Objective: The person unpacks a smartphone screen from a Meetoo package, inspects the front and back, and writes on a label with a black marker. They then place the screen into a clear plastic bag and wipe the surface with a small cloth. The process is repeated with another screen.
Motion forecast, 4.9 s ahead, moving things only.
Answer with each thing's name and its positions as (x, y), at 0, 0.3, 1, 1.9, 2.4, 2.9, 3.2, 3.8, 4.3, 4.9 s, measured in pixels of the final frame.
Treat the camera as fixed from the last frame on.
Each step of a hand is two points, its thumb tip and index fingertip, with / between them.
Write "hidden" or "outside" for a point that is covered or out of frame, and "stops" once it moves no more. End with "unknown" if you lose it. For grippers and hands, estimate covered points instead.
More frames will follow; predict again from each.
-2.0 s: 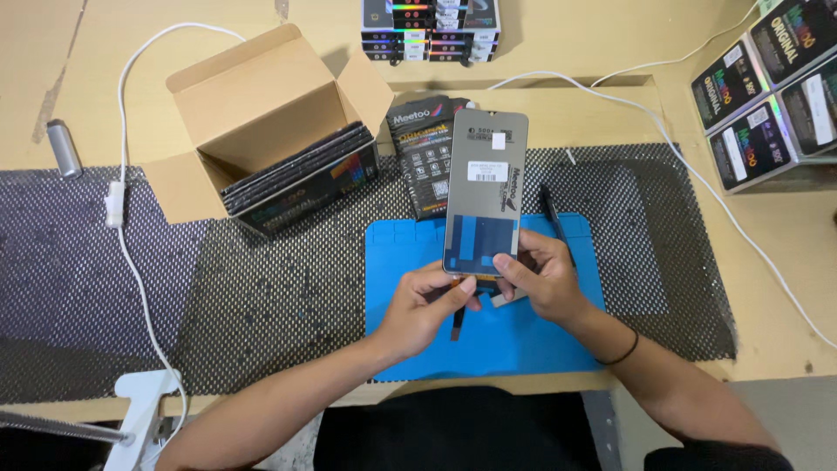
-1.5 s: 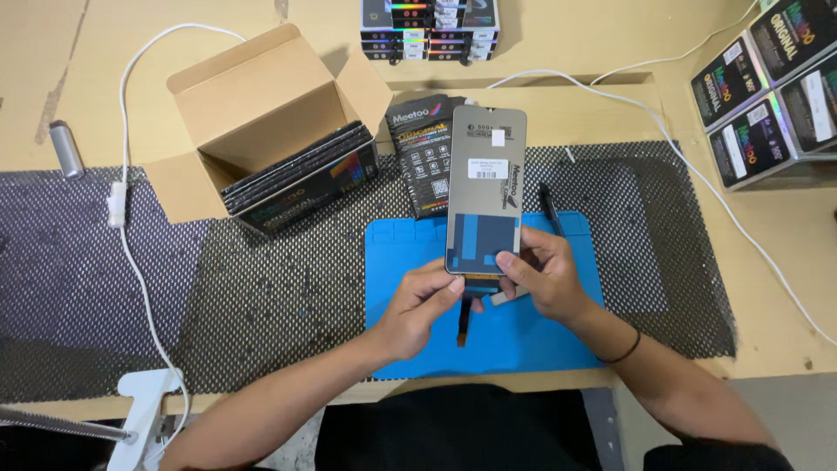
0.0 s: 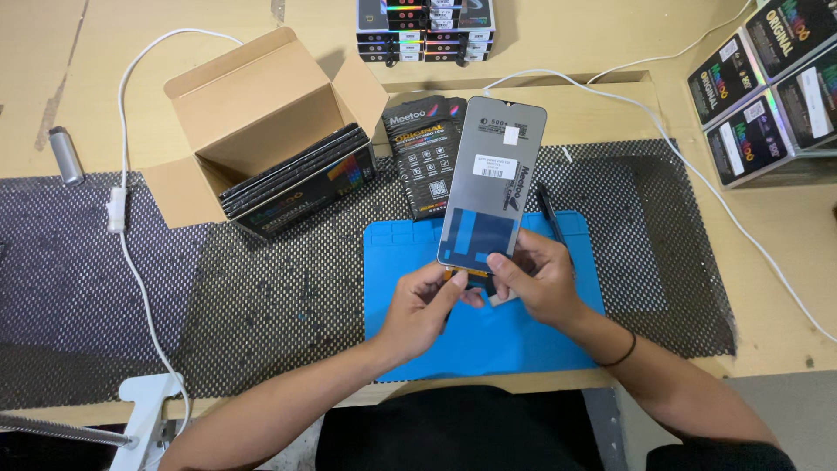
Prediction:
smartphone screen with flex cable: (492, 186) (503, 181) (568, 135) (555, 139) (490, 180) (449, 234) (449, 254) (456, 304) (448, 214) (498, 243)
clear printed protective film: hidden hidden hidden hidden hidden hidden hidden hidden (448, 214) (498, 243)
left hand: (465, 275)/(483, 263) (468, 281)/(491, 287) (485, 305)/(492, 272) (498, 336)/(499, 329) (476, 295)/(497, 286) (479, 283)/(485, 297) (470, 295)/(477, 296) (457, 315)/(456, 296) (378, 231)/(384, 232) (488, 304)/(489, 274)
right hand: (494, 257)/(482, 243) (507, 251)/(491, 241) (561, 202)/(550, 205) (559, 196)/(547, 197) (508, 229)/(498, 231) (494, 259)/(484, 285) (493, 273)/(481, 302) (450, 307)/(445, 255) (514, 215)/(519, 218) (532, 195)/(542, 198)

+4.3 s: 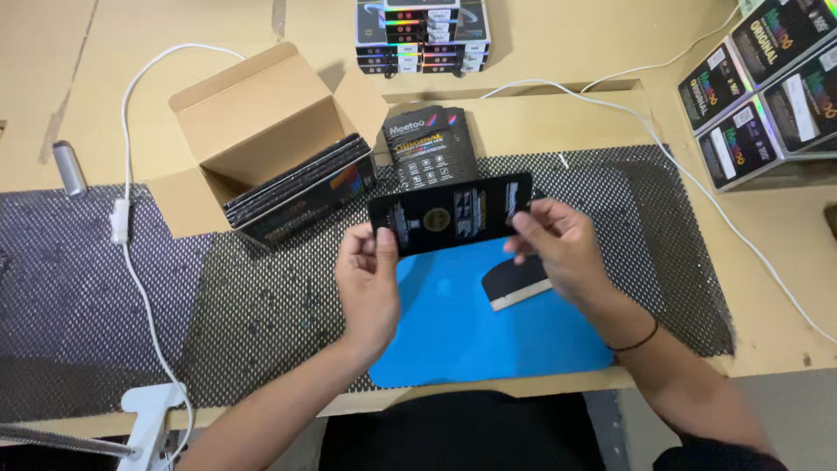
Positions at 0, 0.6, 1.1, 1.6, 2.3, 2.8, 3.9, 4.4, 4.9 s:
smartphone screen with flex cable: (451, 215) (501, 243) (451, 202) (405, 176) (430, 181) (443, 192) (453, 198) stops
clear printed protective film: (451, 215) (501, 243) (457, 246) (490, 269) (523, 266) (526, 264) (516, 260) (517, 271) (514, 270)
left hand: (383, 231)/(388, 231) (491, 304)/(491, 274) (462, 264)/(445, 234) (441, 250)/(397, 199) (450, 273)/(404, 208) (449, 278)/(418, 230) (456, 282)/(434, 238) (461, 288)/(437, 238) (459, 284)/(431, 232)
right hand: (516, 215)/(520, 218) (534, 196)/(545, 198) (483, 281)/(489, 279) (585, 276)/(584, 266) (619, 227)/(606, 225) (610, 230)/(598, 227) (602, 218)/(587, 226) (596, 225)/(580, 230) (595, 224)/(578, 230)

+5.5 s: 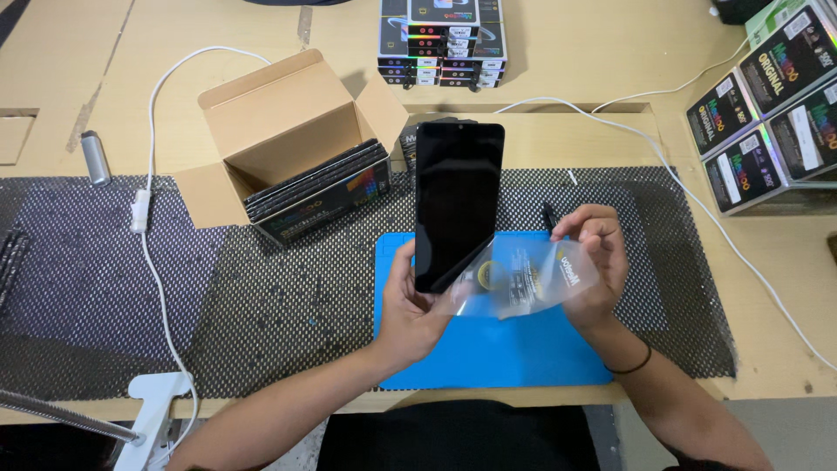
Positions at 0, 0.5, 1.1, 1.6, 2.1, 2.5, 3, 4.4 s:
smartphone screen with flex cable: (456, 208) (452, 206) (434, 188) (430, 185) (442, 188) (455, 193) (442, 191) (468, 216)
clear printed protective film: (518, 279) (523, 277) (436, 333) (432, 344) (437, 343) (443, 339) (467, 311) (522, 275)
left hand: (465, 291)/(438, 239) (463, 290)/(433, 238) (441, 274)/(404, 224) (444, 281)/(408, 218) (437, 285)/(409, 225) (452, 282)/(433, 226) (450, 273)/(414, 211) (465, 286)/(447, 234)
right hand: (596, 236)/(580, 245) (610, 241)/(597, 246) (438, 416)/(443, 404) (433, 434)/(428, 431) (433, 426)/(434, 420) (439, 419)/(441, 409) (514, 369)/(533, 344) (619, 257)/(598, 260)

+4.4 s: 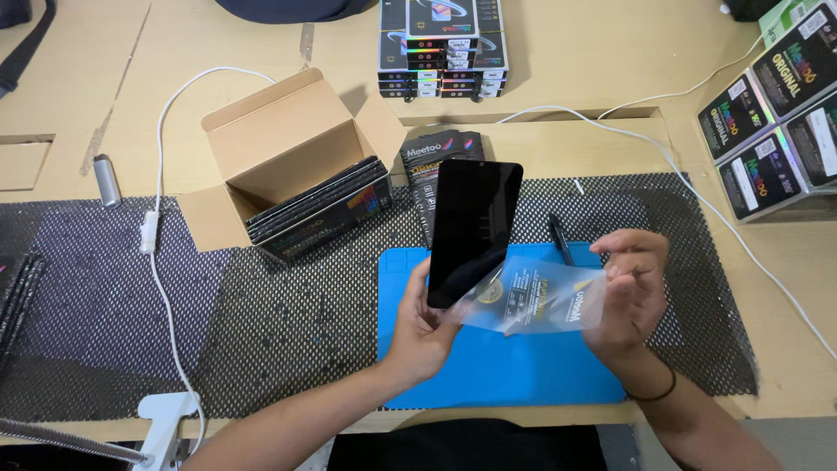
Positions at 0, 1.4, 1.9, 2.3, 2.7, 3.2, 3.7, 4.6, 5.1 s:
smartphone screen with flex cable: (471, 234) (467, 229) (460, 226) (451, 220) (444, 207) (446, 206) (507, 259) (513, 260) (516, 267)
clear printed protective film: (527, 296) (514, 294) (510, 290) (531, 293) (457, 326) (457, 339) (524, 273) (531, 266) (521, 269)
left hand: (469, 306)/(450, 252) (464, 313)/(439, 254) (459, 306)/(433, 250) (460, 305)/(425, 243) (446, 288)/(419, 229) (450, 286)/(417, 230) (481, 320)/(483, 256) (482, 322)/(489, 262) (482, 328)/(488, 268)
right hand: (628, 279)/(607, 280) (591, 287)/(578, 292) (596, 285)/(583, 291) (643, 269)/(618, 275) (485, 408)/(485, 396) (477, 430)/(481, 410) (604, 230)/(591, 247) (607, 213)/(596, 237) (617, 197)/(602, 203)

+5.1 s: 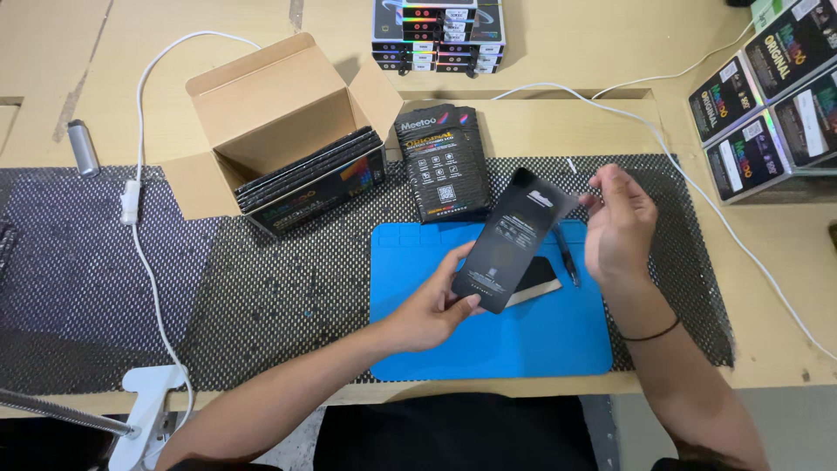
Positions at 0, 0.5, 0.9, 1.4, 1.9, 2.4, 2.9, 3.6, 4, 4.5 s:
smartphone screen with flex cable: (510, 241) (489, 216) (489, 226) (479, 263) (463, 300) stops
clear printed protective film: (514, 243) (488, 216) (488, 226) (480, 263) (464, 300) stops
black squeegee with pale felt edge: (531, 281) (531, 281) (531, 281) (531, 281) (531, 281) (519, 281) (522, 315) (486, 359) (484, 361) (481, 366)
left hand: (477, 299)/(484, 240) (465, 278)/(462, 225) (469, 294)/(467, 245) (478, 272)/(471, 267) (452, 254)/(435, 240) (458, 259)/(451, 237) (469, 255)/(464, 245) (474, 248)/(464, 244) (478, 252)/(466, 249) (478, 254)/(466, 249)
right hand: (611, 171)/(597, 177) (485, 273)/(490, 273) (549, 205)/(538, 191) (507, 225)/(499, 211) (481, 261)/(482, 236) (523, 303)/(515, 263) (540, 321)/(531, 321) (504, 375)/(487, 366) stops

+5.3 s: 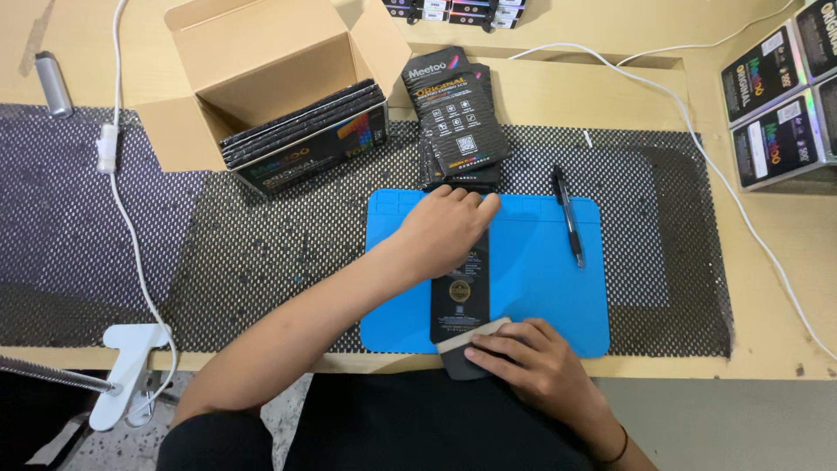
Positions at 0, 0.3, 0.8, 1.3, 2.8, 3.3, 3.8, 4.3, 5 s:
black squeegee with pale felt edge: (473, 349) (472, 349) (472, 347) (468, 343) (433, 242) (450, 201) (445, 283) (448, 313) (439, 311)
left hand: (468, 223)/(488, 209) (477, 219)/(496, 198) (474, 217)/(488, 210) (494, 218)/(489, 206) (440, 189)/(437, 183) (438, 198)/(432, 188) (445, 228)/(437, 216) stops
right hand: (486, 359)/(469, 350) (488, 356)/(469, 350) (486, 356)/(469, 350) (488, 353)/(466, 347) (464, 242)/(452, 248) (488, 207)/(471, 205) (432, 298)/(439, 275) (431, 330)/(439, 306) (419, 325)/(427, 300)

